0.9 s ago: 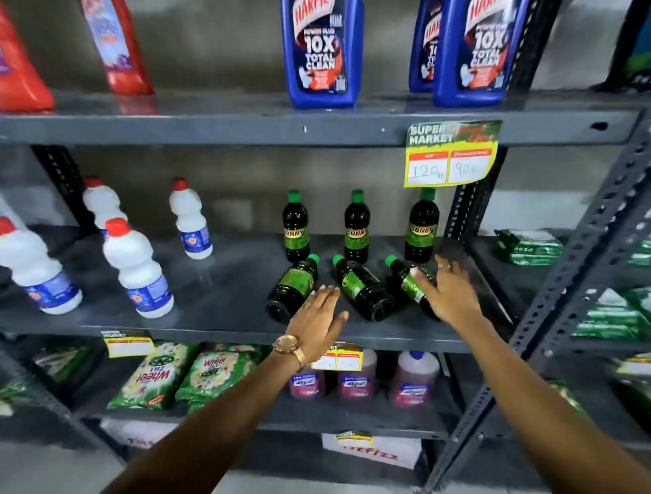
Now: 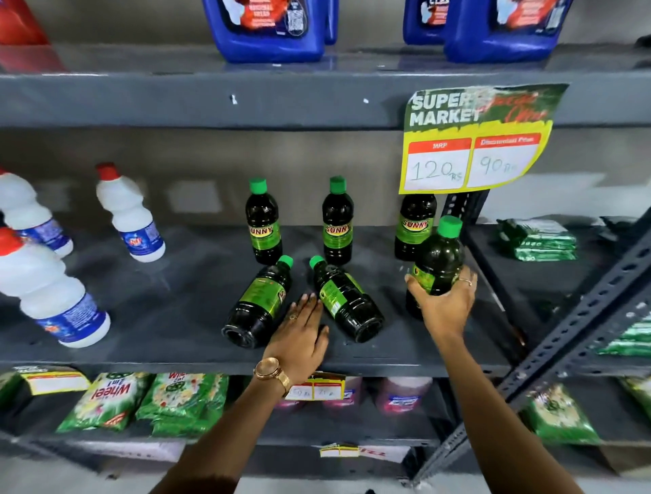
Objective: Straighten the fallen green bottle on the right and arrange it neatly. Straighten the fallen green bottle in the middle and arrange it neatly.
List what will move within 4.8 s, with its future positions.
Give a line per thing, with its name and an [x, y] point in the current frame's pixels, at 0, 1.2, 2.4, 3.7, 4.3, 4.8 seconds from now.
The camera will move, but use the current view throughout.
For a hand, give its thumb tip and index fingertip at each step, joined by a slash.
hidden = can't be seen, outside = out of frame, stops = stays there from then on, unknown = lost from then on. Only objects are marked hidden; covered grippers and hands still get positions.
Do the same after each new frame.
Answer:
dark bottle with green cap and label: [435, 267] [436, 267] [451, 313] stops
dark bottle with green cap and label: [346, 299] [346, 299] [346, 299] [349, 268] [350, 271] [360, 317]
left hand: [325, 325]/[318, 295] [325, 326]/[318, 296] [299, 343]/[303, 307] [223, 302]/[221, 279] stops
right hand: [406, 280]/[441, 267] [397, 297]/[450, 278] [375, 392]/[417, 361] [309, 291]/[361, 274] [313, 301]/[360, 283] [322, 343]/[364, 323]

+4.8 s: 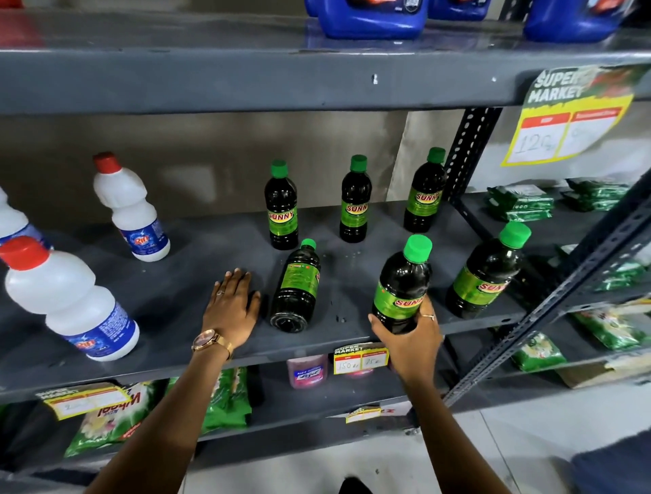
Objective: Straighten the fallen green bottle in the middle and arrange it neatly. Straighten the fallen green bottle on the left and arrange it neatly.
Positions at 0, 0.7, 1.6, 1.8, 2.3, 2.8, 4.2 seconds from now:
dark bottle with green cap and label: [297, 287] [297, 287] [303, 251] [297, 251] [295, 252] [300, 277] [292, 297]
left hand: [254, 292]/[246, 272] [250, 299]/[244, 274] [252, 296]/[234, 269] [252, 295]/[234, 269] [252, 297]/[234, 270] [252, 297]/[234, 271] [423, 331]/[371, 298]
right hand: [370, 316]/[403, 293] [295, 296]/[315, 301] [286, 286]/[312, 255] [272, 286]/[310, 257] [279, 293]/[301, 262] [281, 326]/[305, 294] [454, 316]/[483, 281]

